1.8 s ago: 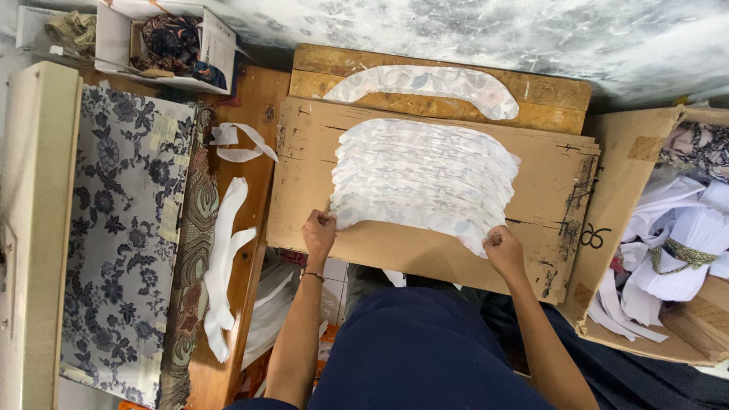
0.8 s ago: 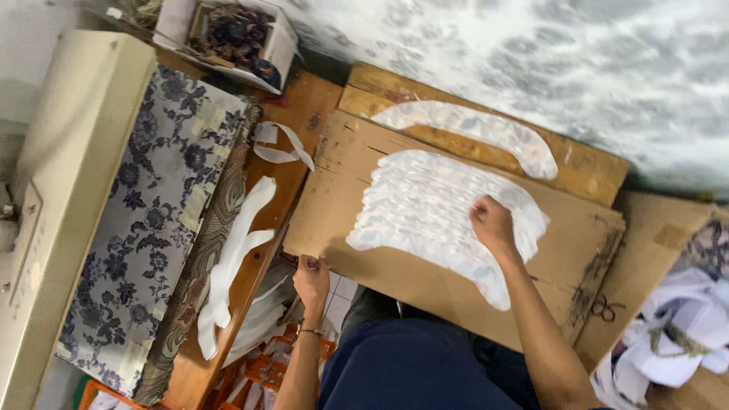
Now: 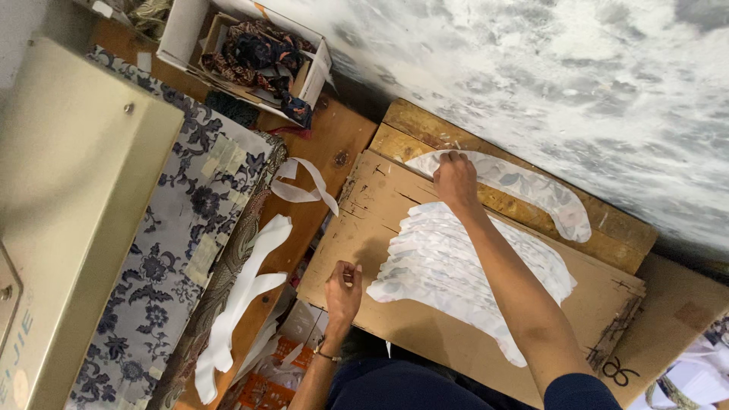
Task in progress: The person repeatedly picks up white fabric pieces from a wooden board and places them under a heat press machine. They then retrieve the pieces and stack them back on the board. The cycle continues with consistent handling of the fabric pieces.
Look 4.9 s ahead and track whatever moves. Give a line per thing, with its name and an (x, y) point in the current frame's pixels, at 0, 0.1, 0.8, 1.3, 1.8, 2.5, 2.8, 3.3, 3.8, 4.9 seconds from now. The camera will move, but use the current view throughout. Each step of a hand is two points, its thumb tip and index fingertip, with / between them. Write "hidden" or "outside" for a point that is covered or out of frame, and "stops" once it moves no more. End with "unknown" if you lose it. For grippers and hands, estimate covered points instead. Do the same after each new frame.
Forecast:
floral curved collar piece: (510, 178) (510, 177) (514, 180) (514, 184) (523, 189) (683, 319) outside (490, 391) (452, 334) (460, 310)
left hand: (359, 266)/(355, 271) (360, 261)/(354, 266) (433, 184)/(424, 168) (440, 174)/(434, 175) (474, 155)/(460, 178) outside outside (462, 376)/(454, 367) (401, 319)/(395, 316) (402, 294)/(395, 283)
right hand: (439, 171)/(443, 163) (443, 168)/(443, 163) (453, 170)/(452, 164) (458, 171)/(456, 165) (493, 196)/(493, 192) outside outside outside (507, 376)/(504, 373) (515, 357)/(517, 358)

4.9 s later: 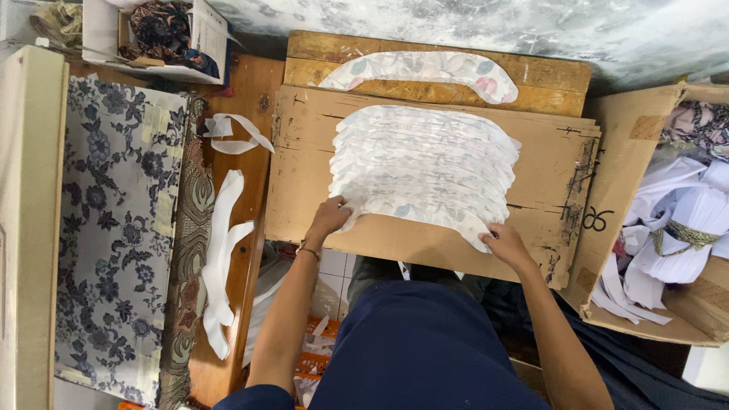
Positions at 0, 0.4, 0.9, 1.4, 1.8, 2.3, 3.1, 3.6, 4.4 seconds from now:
floral curved collar piece: (417, 212) (414, 211) (415, 187) stops
white curved interfacing strip: hidden hidden hidden hidden (210, 311) (217, 317) (238, 350) (194, 302) (324, 215)
left hand: (351, 209)/(345, 204) (337, 215)/(338, 217) (302, 226)/(295, 234) (218, 331)/(222, 333) (221, 348)/(219, 354) (220, 356)/(226, 355) (206, 370)/(215, 366) (204, 351)/(210, 358) (254, 244)/(251, 252)
right hand: (480, 236)/(485, 239) (486, 237)/(490, 237) (496, 220)/(511, 218) (301, 233)/(306, 223) (233, 328)/(233, 314) (267, 319)/(270, 307) (229, 338)/(244, 332) (188, 252)/(186, 250) (399, 200)/(400, 191)

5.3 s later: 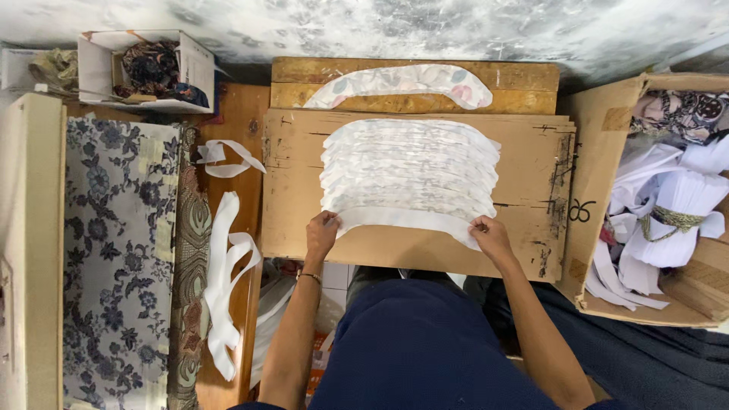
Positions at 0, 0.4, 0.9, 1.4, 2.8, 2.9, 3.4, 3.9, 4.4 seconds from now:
white curved interfacing strip: (407, 219) (403, 216) (404, 218) (401, 214) (386, 207) stops
floral curved collar piece: (401, 79) (401, 79) (401, 79) (401, 79) (401, 79) (399, 75) (402, 79) (378, 72) (435, 65)
left hand: (338, 219)/(336, 216) (336, 221)/(334, 219) (335, 218)/(330, 216) (323, 226)/(319, 229) (286, 230)/(283, 239) (279, 228)/(277, 237) (269, 200)/(264, 208) (293, 83)/(296, 88) (426, 60)/(430, 63)
right hand: (469, 228)/(470, 229) (467, 225)/(469, 224) (473, 232)/(476, 228) (484, 234)/(483, 229) (323, 99)/(322, 96) (317, 88)/(314, 82) (322, 90)/(319, 86) (338, 80)/(334, 77) (465, 78)/(461, 50)

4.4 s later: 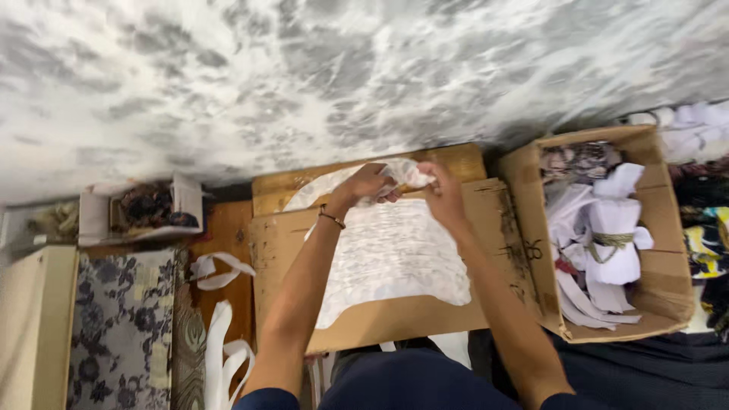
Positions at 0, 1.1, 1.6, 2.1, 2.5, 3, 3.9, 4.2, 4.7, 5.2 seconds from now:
floral curved collar piece: (401, 174) (412, 306) (411, 304) (407, 302) (401, 299) (403, 285) (410, 274) stops
white curved interfacing strip: (246, 353) (246, 353) (246, 353) (246, 353) (246, 353) (246, 353) (234, 384) outside (274, 403) (399, 320)
left hand: (394, 177)/(398, 178) (336, 315)/(342, 317) (345, 314)/(344, 318) (344, 312)/(346, 313) (334, 318)/(328, 318) (304, 344)/(302, 352) outside outside outside (340, 345)/(332, 347)
right hand: (427, 185)/(419, 167) (473, 319)/(470, 315) (460, 306)/(464, 306) (455, 302)/(458, 293) (461, 303)/(462, 291) (466, 307)/(467, 296) outside/(213, 401) outside outside/(276, 409) (453, 309)/(463, 316)

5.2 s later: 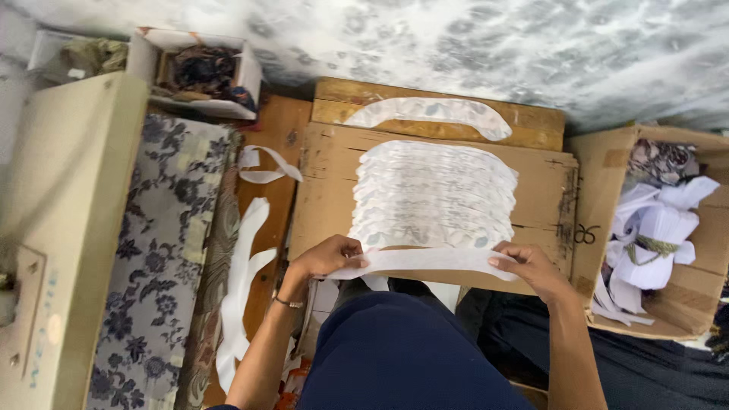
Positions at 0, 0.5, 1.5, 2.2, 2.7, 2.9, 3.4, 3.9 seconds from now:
white curved interfacing strip: (427, 259) (446, 245) (438, 240) (430, 234) stops
left hand: (368, 264)/(358, 265) (389, 237)/(383, 238) (373, 236)/(370, 234) (360, 243)/(356, 242) (341, 250)/(328, 253) (334, 253)/(325, 256) (317, 231)/(312, 234) (316, 197)/(313, 198)
right hand: (491, 261)/(496, 271) (508, 259)/(506, 264) (505, 260)/(506, 253) (502, 263)/(507, 257) (516, 263)/(522, 262) (484, 220)/(488, 218) (364, 121)/(366, 113) (367, 122)/(364, 119)

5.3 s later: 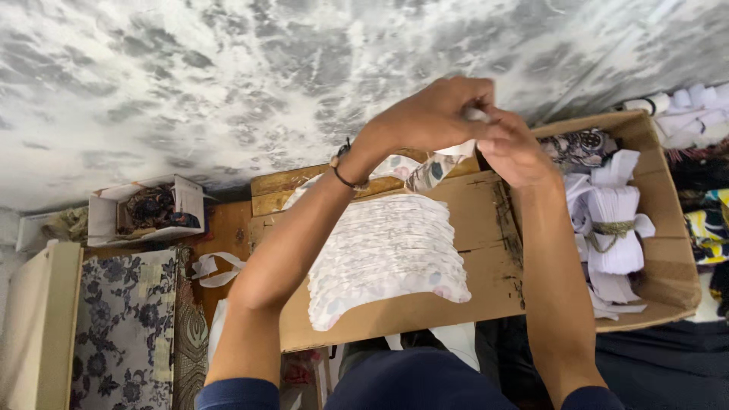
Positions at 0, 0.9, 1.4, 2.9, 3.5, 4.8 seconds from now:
floral curved collar piece: (433, 169) (427, 340) (417, 302) (399, 271) stops
left hand: (492, 137)/(475, 124) (341, 353)/(342, 351) (331, 324)/(330, 324) outside outside outside
right hand: (482, 149)/(473, 129) (484, 343)/(479, 346) (457, 304)/(454, 300) (371, 296)/(377, 286) outside/(262, 403) outside

